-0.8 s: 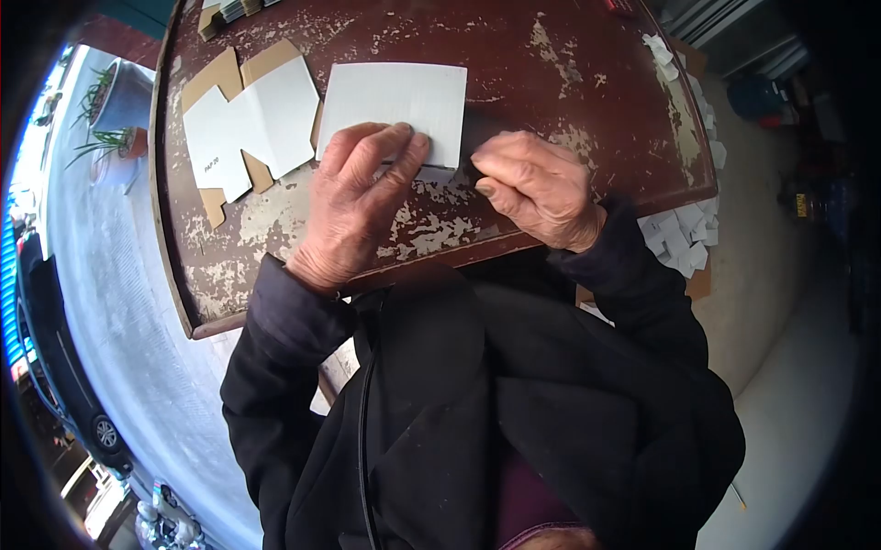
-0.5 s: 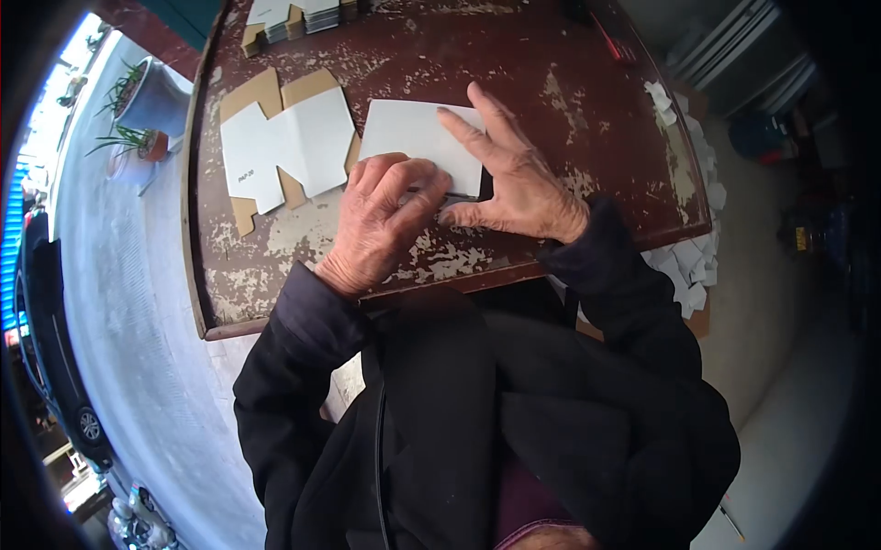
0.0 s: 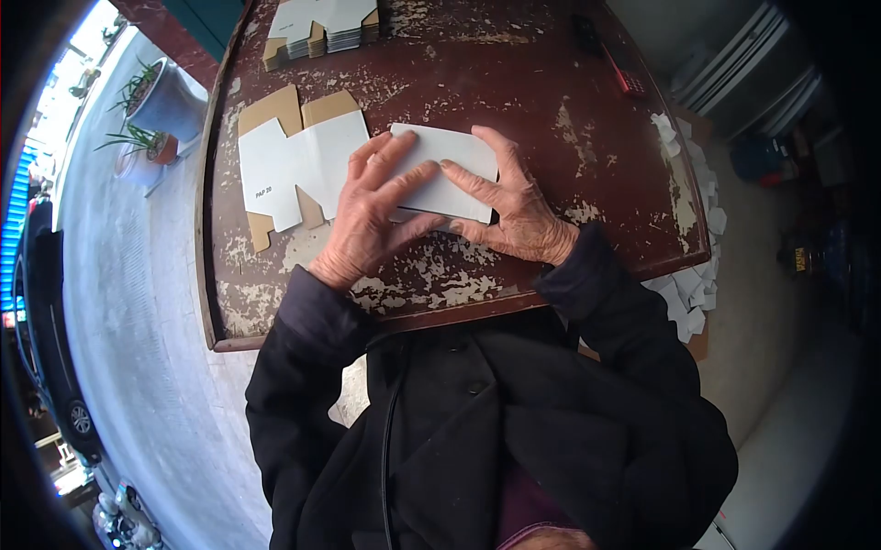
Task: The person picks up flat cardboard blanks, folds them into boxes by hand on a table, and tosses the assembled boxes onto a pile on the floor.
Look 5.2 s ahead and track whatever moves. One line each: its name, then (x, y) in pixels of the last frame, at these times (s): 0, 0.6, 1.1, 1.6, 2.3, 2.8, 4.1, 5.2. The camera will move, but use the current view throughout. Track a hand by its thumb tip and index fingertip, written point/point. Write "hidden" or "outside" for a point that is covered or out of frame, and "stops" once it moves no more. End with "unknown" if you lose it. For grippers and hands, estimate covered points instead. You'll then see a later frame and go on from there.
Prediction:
white cardboard box: (439, 175) (444, 187) (449, 200) (454, 201) (448, 205) (465, 240) (489, 253) (453, 242)
left hand: (439, 220)/(435, 163) (448, 242)/(438, 168) (449, 255)/(429, 162) (440, 248)/(415, 157) (435, 249)/(410, 163) (430, 251)/(428, 187) (455, 224)/(464, 195) (467, 262)/(434, 187)
right hand: (455, 223)/(442, 169) (470, 232)/(450, 196) (460, 240)/(435, 208) (432, 258)/(410, 239) (474, 238)/(467, 197) (491, 264)/(486, 233) (476, 285)/(482, 172) (464, 271)/(415, 179)

